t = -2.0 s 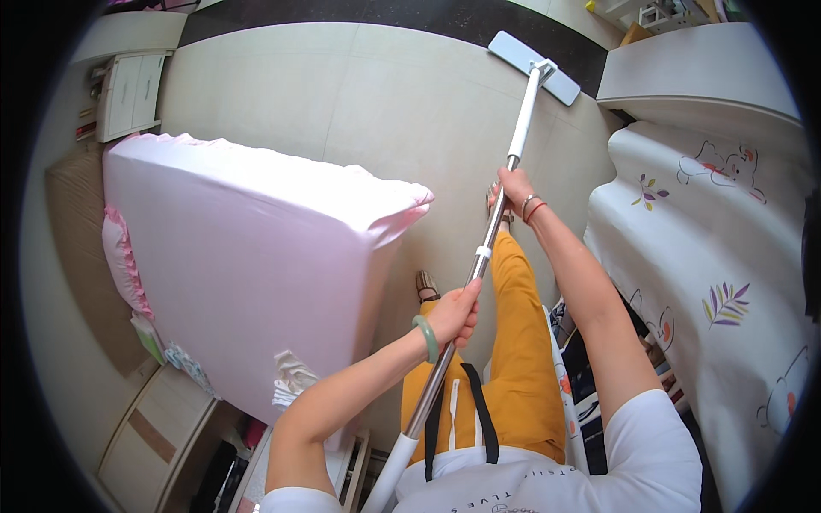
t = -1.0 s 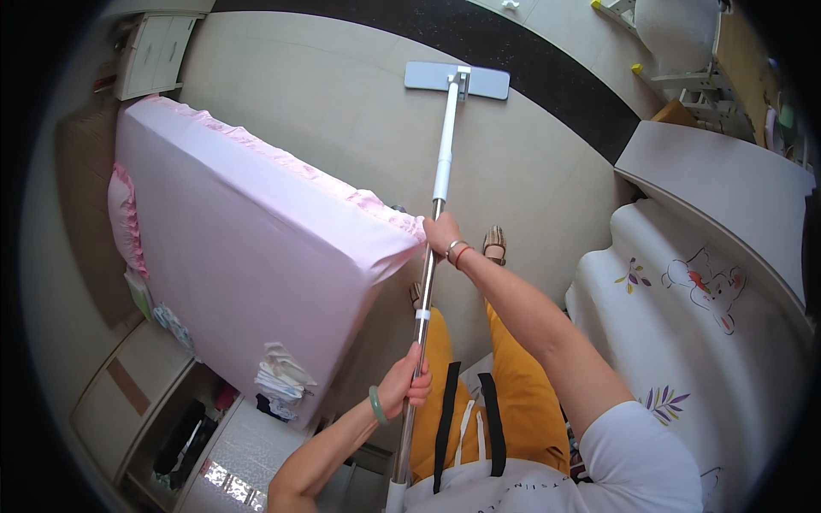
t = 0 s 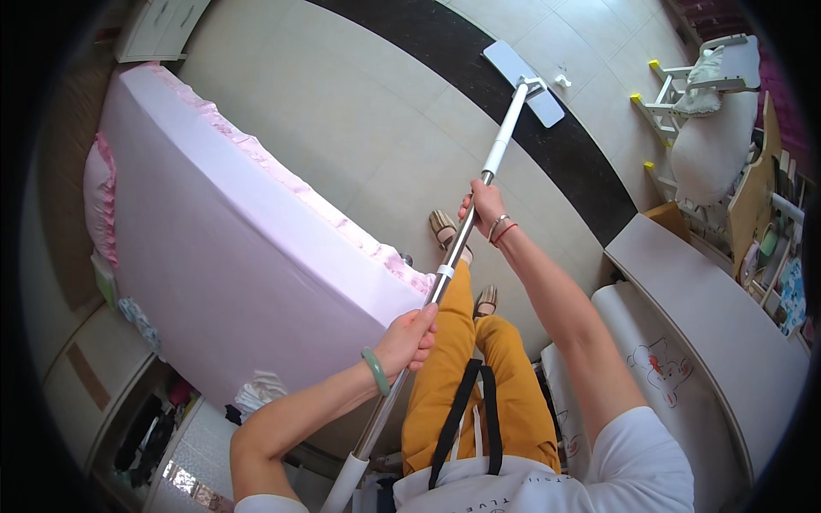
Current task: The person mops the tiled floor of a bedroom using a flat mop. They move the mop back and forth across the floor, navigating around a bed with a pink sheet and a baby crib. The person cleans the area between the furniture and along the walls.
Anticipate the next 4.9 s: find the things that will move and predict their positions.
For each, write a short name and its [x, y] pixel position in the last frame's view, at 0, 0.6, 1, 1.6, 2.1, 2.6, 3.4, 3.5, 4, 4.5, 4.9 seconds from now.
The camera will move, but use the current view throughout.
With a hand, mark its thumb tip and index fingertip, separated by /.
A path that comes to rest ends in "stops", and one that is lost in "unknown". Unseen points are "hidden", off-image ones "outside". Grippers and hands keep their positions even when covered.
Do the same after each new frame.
flat mop with white and steel handle: [490, 171] [422, 166] [449, 263] [369, 2] [455, 169] [415, 96] [268, 16] [277, 39] [275, 63] [196, 1] [182, 3]
left hand: [432, 306]/[431, 331] [411, 320]/[420, 351] [456, 425]/[465, 451] [412, 72]/[442, 85] [533, 337]/[563, 361] [473, 229]/[496, 266] [260, 56]/[269, 63] [266, 88]/[272, 95] [242, 120]/[244, 142] [179, 11]/[186, 7] [161, 18]/[169, 13]
right hand: [473, 185]/[469, 193] [424, 191]/[426, 204] [443, 287]/[448, 306] [382, 33]/[392, 39] [459, 202]/[471, 210] [424, 124]/[432, 137] [297, 35]/[307, 39] [305, 62]/[315, 68] [296, 86]/[305, 95] [220, 10]/[225, 12] [206, 10]/[212, 12]

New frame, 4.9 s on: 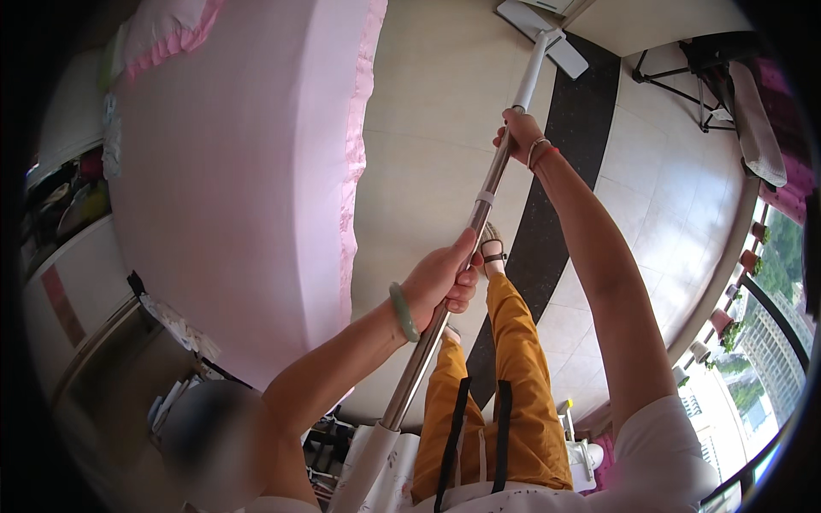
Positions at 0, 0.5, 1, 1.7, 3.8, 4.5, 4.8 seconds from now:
flat mop with white and steel handle: [521, 105] [392, 202] [406, 391] [356, 182] [389, 394] [421, 212] [441, 181]
left hand: [473, 230]/[477, 267] [385, 344]/[399, 369] [400, 485]/[407, 502] [360, 310]/[376, 340] [396, 488]/[403, 504] [405, 346]/[412, 376] [415, 322]/[420, 358]
right hand: [503, 115]/[502, 119] [394, 206]/[401, 209] [402, 396]/[408, 401] [377, 182]/[389, 183] [391, 405]/[399, 406] [422, 222]/[430, 229] [441, 190]/[447, 195]

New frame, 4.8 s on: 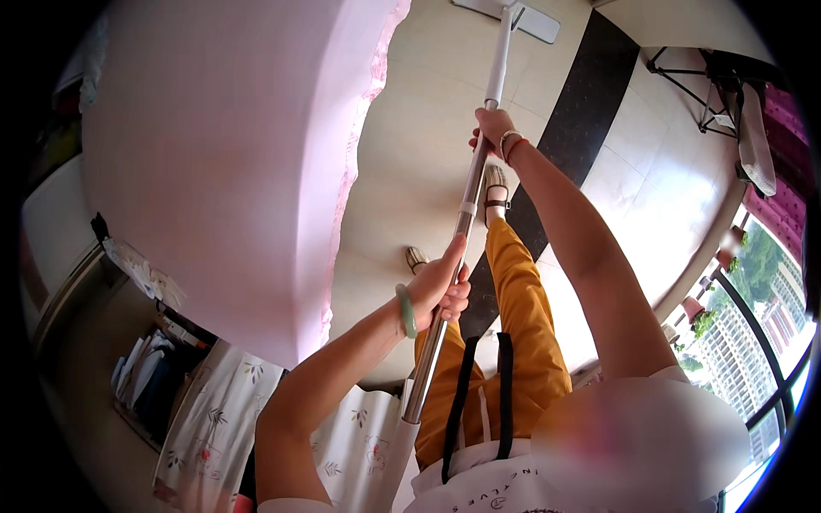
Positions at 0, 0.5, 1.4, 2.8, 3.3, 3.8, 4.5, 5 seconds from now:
flat mop with white and steel handle: [493, 99] [421, 302] [582, 123] [410, 332] [522, 244] [478, 305] [440, 329] [425, 298]
left hand: [460, 239]/[461, 282] [389, 418]/[393, 441] [543, 232]/[530, 271] [358, 431]/[355, 451] [460, 343]/[448, 368] [419, 403]/[413, 423] [407, 428]/[403, 447] [389, 393]/[392, 407]
right hand: [476, 114]/[477, 123] [409, 311]/[409, 322] [554, 131]/[549, 136] [392, 337]/[389, 345] [501, 240]/[496, 242] [462, 304]/[456, 310] [426, 331]/[424, 339] [418, 291]/[419, 295]

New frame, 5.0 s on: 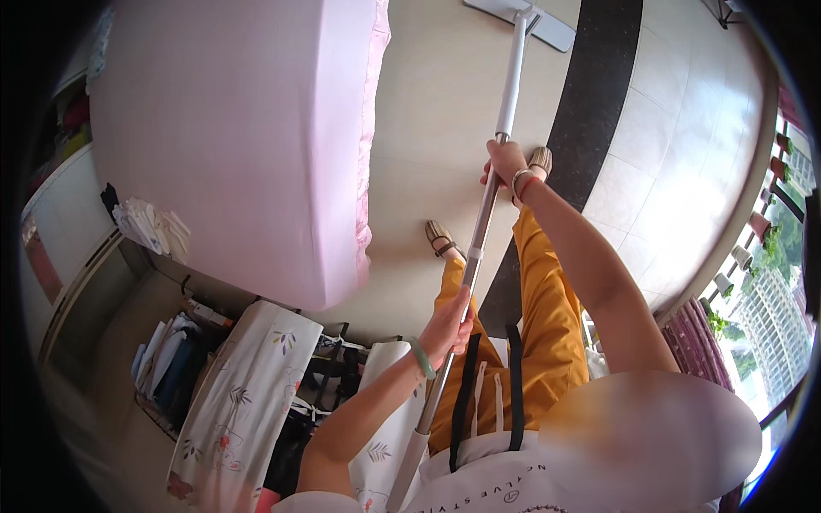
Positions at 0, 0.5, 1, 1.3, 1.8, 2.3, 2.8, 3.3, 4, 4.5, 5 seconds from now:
flat mop with white and steel handle: [503, 132] [415, 311] [426, 203] [406, 103] [402, 284] [432, 357] [404, 247] [419, 296] [465, 271] [478, 253] [379, 363]
left hand: [464, 290]/[469, 319] [403, 427]/[409, 446] [427, 350]/[438, 377] [420, 250]/[435, 280] [426, 395]/[437, 415] [432, 449]/[435, 466] [413, 357]/[422, 379] [426, 405]/[434, 424] [438, 388]/[438, 410] [434, 362]/[433, 380] [355, 438]/[357, 452]
right hand: [489, 145]/[489, 156] [411, 320]/[414, 327] [425, 215]/[430, 227] [414, 114]/[423, 122] [405, 289]/[415, 291] [434, 360]/[443, 365] [409, 245]/[416, 248] [417, 304]/[422, 309] [456, 276]/[457, 282] [469, 247]/[469, 253] [374, 365]/[374, 372]

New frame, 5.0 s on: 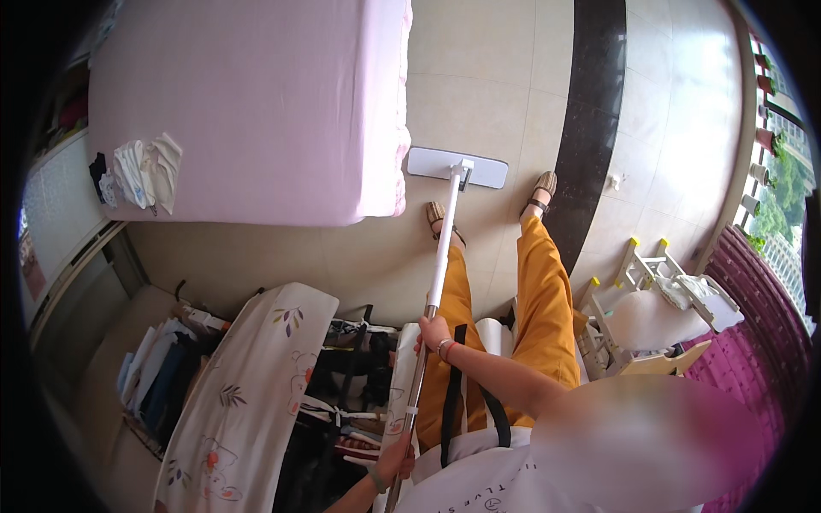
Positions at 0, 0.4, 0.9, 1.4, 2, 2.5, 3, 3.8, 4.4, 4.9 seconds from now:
flat mop with white and steel handle: [432, 305] [470, 259] [615, 90] [550, 209] [450, 275] [593, 176] [472, 280] [574, 192] [352, 308] [403, 289]
left hand: [406, 428]/[412, 451] [437, 399]/[438, 427] [602, 191]/[592, 227] [487, 329]/[475, 357] [388, 397]/[381, 423] [537, 268]/[522, 297] [415, 409]/[415, 434] [508, 294]/[495, 320] [283, 399]/[280, 416] [320, 373]/[309, 393]
right hand: [422, 315]/[422, 327] [456, 272]/[455, 284] [592, 99]/[588, 105] [528, 214]/[522, 223] [431, 280]/[426, 292] [563, 173]/[556, 181] [447, 287]/[442, 303] [546, 190]/[538, 198] [337, 309]/[331, 320] [383, 287]/[375, 297]

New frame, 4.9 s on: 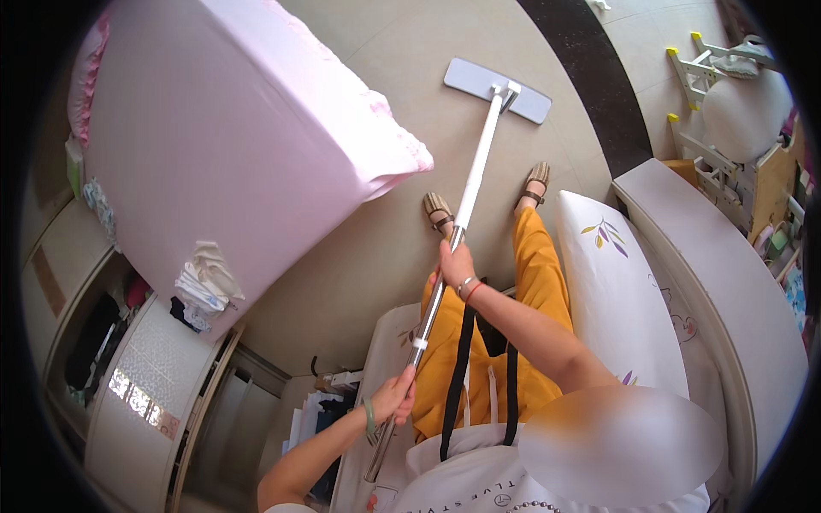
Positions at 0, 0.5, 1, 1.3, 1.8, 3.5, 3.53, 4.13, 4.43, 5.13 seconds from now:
flat mop with white and steel handle: [460, 227] [561, 124] [420, 287] [435, 266] [600, 178] [446, 261] [430, 266] [371, 298] [468, 247] [360, 317]
left hand: [413, 364]/[412, 393] [511, 253]/[504, 284] [367, 403]/[366, 424] [372, 382]/[368, 405] [535, 269]/[516, 294] [367, 356]/[358, 372] [353, 361]/[345, 376] [310, 384]/[304, 400] [397, 329]/[384, 346] [305, 401]/[300, 415]
right hand: [444, 239]/[444, 255] [538, 135]/[533, 145] [403, 295]/[399, 309] [416, 272]/[413, 285] [575, 176]/[567, 181] [429, 253]/[421, 260] [414, 260]/[406, 267] [358, 296]/[354, 305] [456, 235]/[451, 238] [344, 317]/[341, 325]

